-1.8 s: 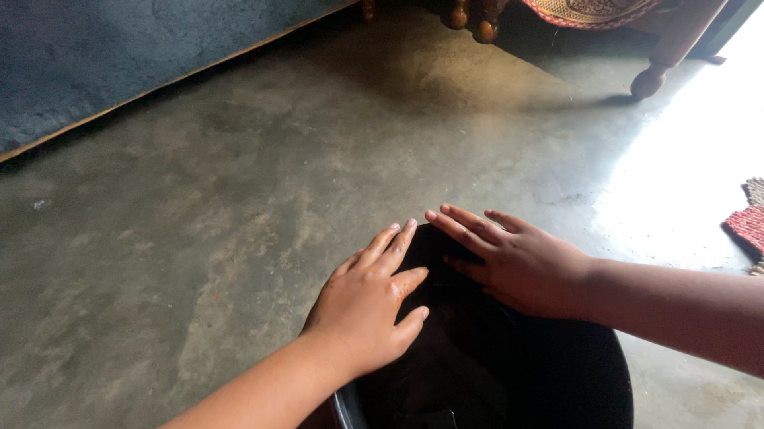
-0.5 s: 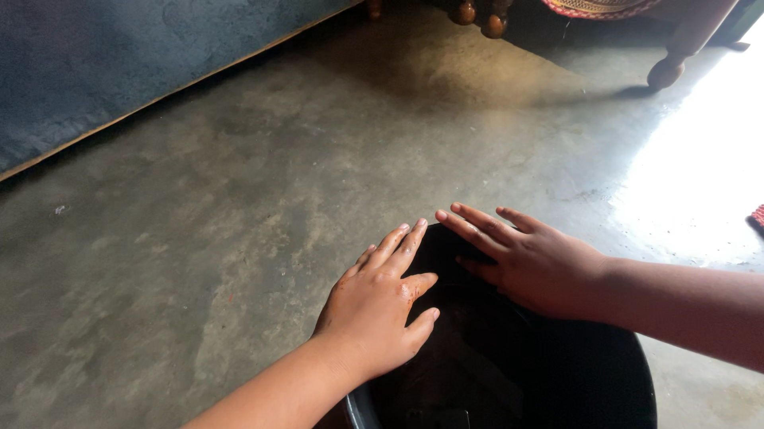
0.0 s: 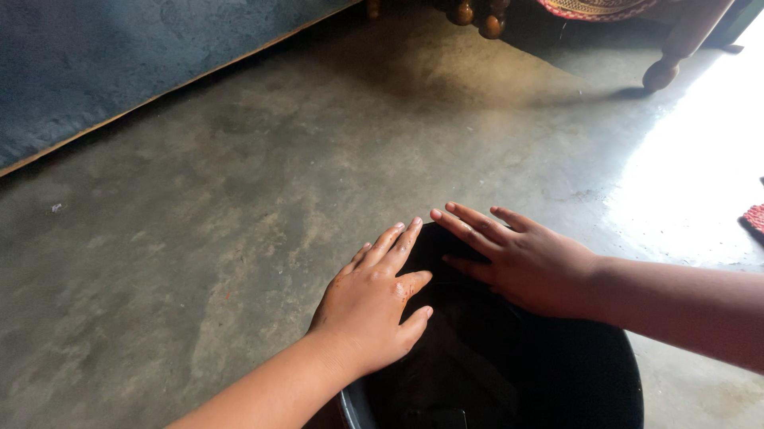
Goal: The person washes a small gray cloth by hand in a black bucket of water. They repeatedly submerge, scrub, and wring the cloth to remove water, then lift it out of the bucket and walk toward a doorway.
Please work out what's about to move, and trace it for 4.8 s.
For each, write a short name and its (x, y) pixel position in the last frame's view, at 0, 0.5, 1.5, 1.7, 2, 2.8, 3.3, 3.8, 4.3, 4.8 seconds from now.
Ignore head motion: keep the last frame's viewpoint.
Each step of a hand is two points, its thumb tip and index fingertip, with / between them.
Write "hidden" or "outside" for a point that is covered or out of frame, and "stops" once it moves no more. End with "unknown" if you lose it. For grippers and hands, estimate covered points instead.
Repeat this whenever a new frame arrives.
small gray cloth: hidden hidden hidden hidden hidden hidden (434, 327) (453, 350) (450, 360) (447, 372)
left hand: (426, 313)/(428, 275) (425, 315)/(425, 276) (426, 352)/(424, 295) (418, 352)/(419, 295) (416, 349)/(412, 291) (405, 350)/(400, 289) (386, 328)/(387, 292) (396, 312)/(397, 292) (409, 322)/(398, 295) (405, 314)/(397, 283)
right hand: (487, 292)/(441, 258) (489, 304)/(437, 265) (472, 404)/(448, 373) (476, 402)/(441, 369) (469, 383)/(433, 355) (485, 399)/(481, 377) (458, 312)/(436, 297) (468, 329)/(460, 323) (446, 369)/(451, 367) (492, 348)/(481, 341)

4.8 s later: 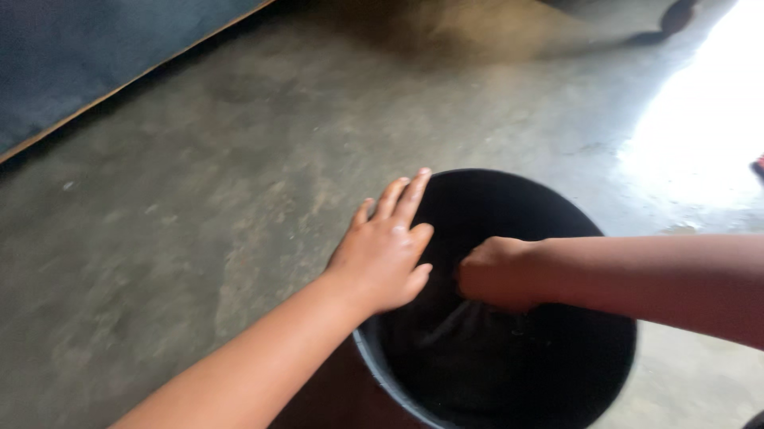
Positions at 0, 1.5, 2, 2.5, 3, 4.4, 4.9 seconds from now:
small gray cloth: (463, 324) (568, 256) (529, 270) hidden hidden (469, 296) (491, 314)
left hand: (423, 270)/(414, 242) (494, 236)/(486, 221) (473, 256)/(475, 239) (504, 290)/(501, 273) (494, 352)/(487, 336) (457, 297)/(471, 275) (473, 313)/(460, 305)
right hand: (505, 300)/(494, 294) (621, 166)/(623, 141) (607, 225)/(572, 206) (565, 261)/(544, 237) (574, 243)/(536, 183) (563, 300)/(527, 228) (489, 307)/(469, 312)

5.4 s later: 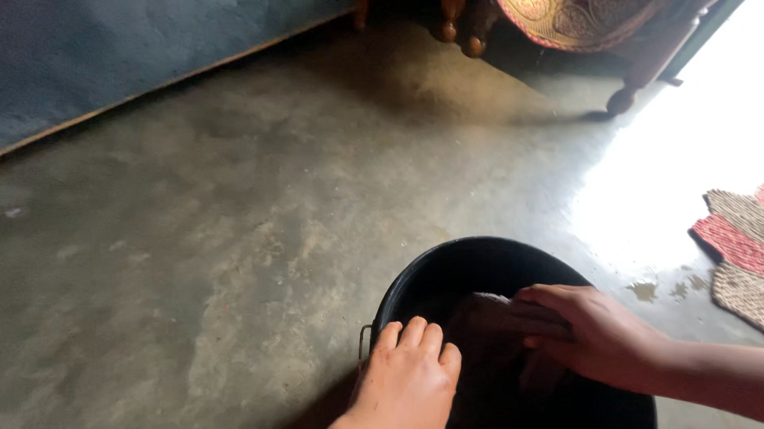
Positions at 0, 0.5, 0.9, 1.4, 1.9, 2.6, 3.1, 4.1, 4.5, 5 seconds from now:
small gray cloth: (499, 334) (505, 362) (527, 370) (544, 354) (532, 338) (516, 316) (472, 326) (520, 295) (527, 307) (507, 335)
left hand: (446, 385)/(439, 362) (460, 382)/(461, 351) (469, 372)/(474, 334) (498, 360)/(496, 350) (501, 395)/(502, 389) (480, 321)/(492, 315) (452, 316)/(456, 324) (492, 283)/(503, 281) (503, 320)/(513, 311) (463, 360)/(469, 356)
right hand: (530, 338)/(516, 300) (567, 359)/(540, 341) (585, 379)/(568, 368) (604, 383)/(576, 352) (599, 395)/(572, 359) (593, 414)/(570, 373) (591, 406)/(567, 370) (580, 347)/(562, 314) (586, 352)/(568, 316) (584, 366)/(566, 329)

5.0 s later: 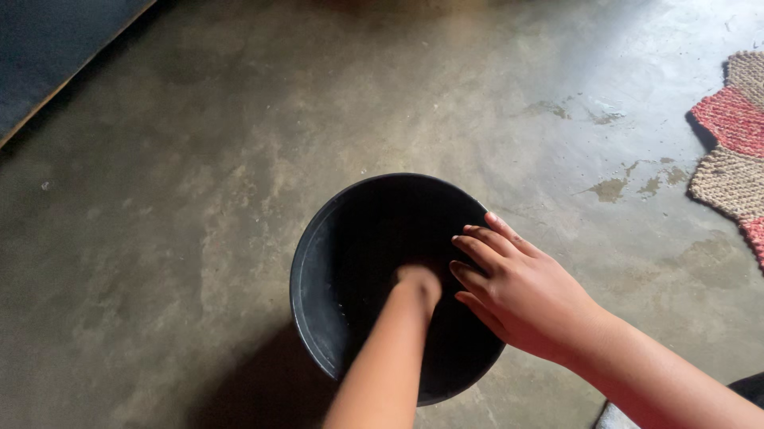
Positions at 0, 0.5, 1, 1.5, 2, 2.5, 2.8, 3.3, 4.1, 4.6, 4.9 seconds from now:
small gray cloth: (403, 275) (409, 287) (376, 235) (402, 263) (417, 280) (388, 264) (409, 303) (402, 291) (395, 287) (391, 284) (383, 288)
left hand: (422, 282)/(429, 277) (392, 271)/(403, 272) (346, 228)/(355, 224) (412, 255)/(416, 253) (407, 263)/(412, 264) (361, 287)/(362, 278) (376, 301)/(381, 293) (352, 268)/(341, 266) (367, 267)/(359, 263) (356, 267)/(350, 261) (347, 276)/(351, 262)
right hand: (462, 301)/(456, 267) (470, 300)/(462, 266) (477, 297)/(466, 264) (476, 304)/(464, 270) (470, 300)/(461, 268) (440, 303)/(430, 236) (440, 320)/(421, 299) (419, 291)/(419, 280) (418, 303)/(421, 305) (407, 280)/(387, 264) (407, 295)/(397, 277)

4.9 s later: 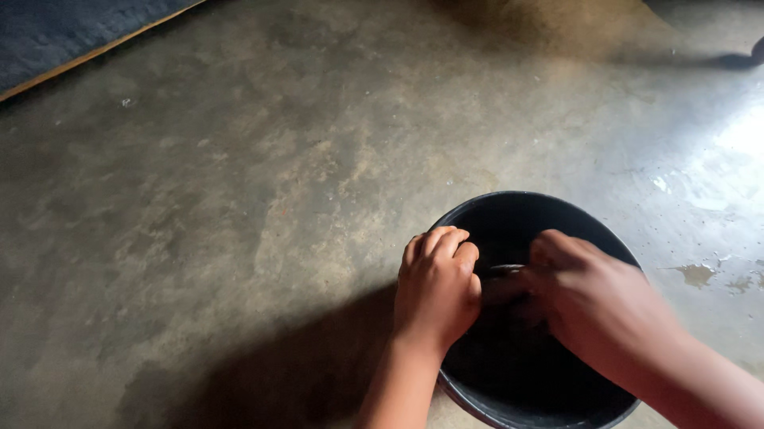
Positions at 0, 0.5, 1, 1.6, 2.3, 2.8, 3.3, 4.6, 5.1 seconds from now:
small gray cloth: (507, 292) (476, 343) (511, 302) (506, 271) (525, 269) (539, 269) (545, 285) (519, 296) (531, 269)
left hand: (465, 270)/(471, 256) (462, 269)/(464, 257) (470, 264)/(474, 253) (464, 262)/(473, 247) (469, 261)/(473, 250) (524, 318)/(498, 237) (549, 301)/(517, 242) (515, 316)/(518, 264) (541, 281)/(520, 242)
right hand: (538, 306)/(527, 284) (458, 312)/(453, 306) (515, 263)/(501, 255) (532, 261)/(508, 241) (498, 301)/(489, 295) (547, 257)/(557, 243) (554, 258)/(557, 255) (550, 311)/(539, 275) (519, 312)/(536, 232)

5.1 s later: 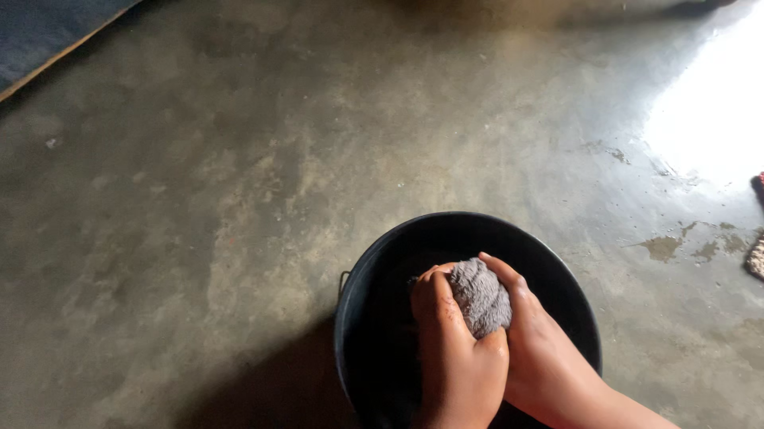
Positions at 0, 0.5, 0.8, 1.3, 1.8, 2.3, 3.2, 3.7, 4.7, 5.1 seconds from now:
small gray cloth: (479, 298) (491, 273) (513, 303) (527, 326) (558, 321) (560, 313) (531, 348) (533, 342) (567, 310) (533, 306)
left hand: (490, 313)/(464, 270) (495, 301)/(477, 274) (519, 336)/(472, 286) (540, 383)/(488, 304) (563, 399)/(526, 301) (590, 401)/(540, 306) (596, 366)/(567, 337) (562, 325)/(556, 330) (574, 421)/(522, 239) (542, 320)/(520, 295)
right hand: (469, 348)/(484, 254) (481, 302)/(496, 251) (493, 346)/(515, 265) (498, 366)/(527, 261) (507, 339)/(545, 259) (510, 336)/(531, 278) (481, 376)/(482, 341) (479, 372)/(495, 334) (542, 285)/(545, 255) (504, 350)/(508, 294)

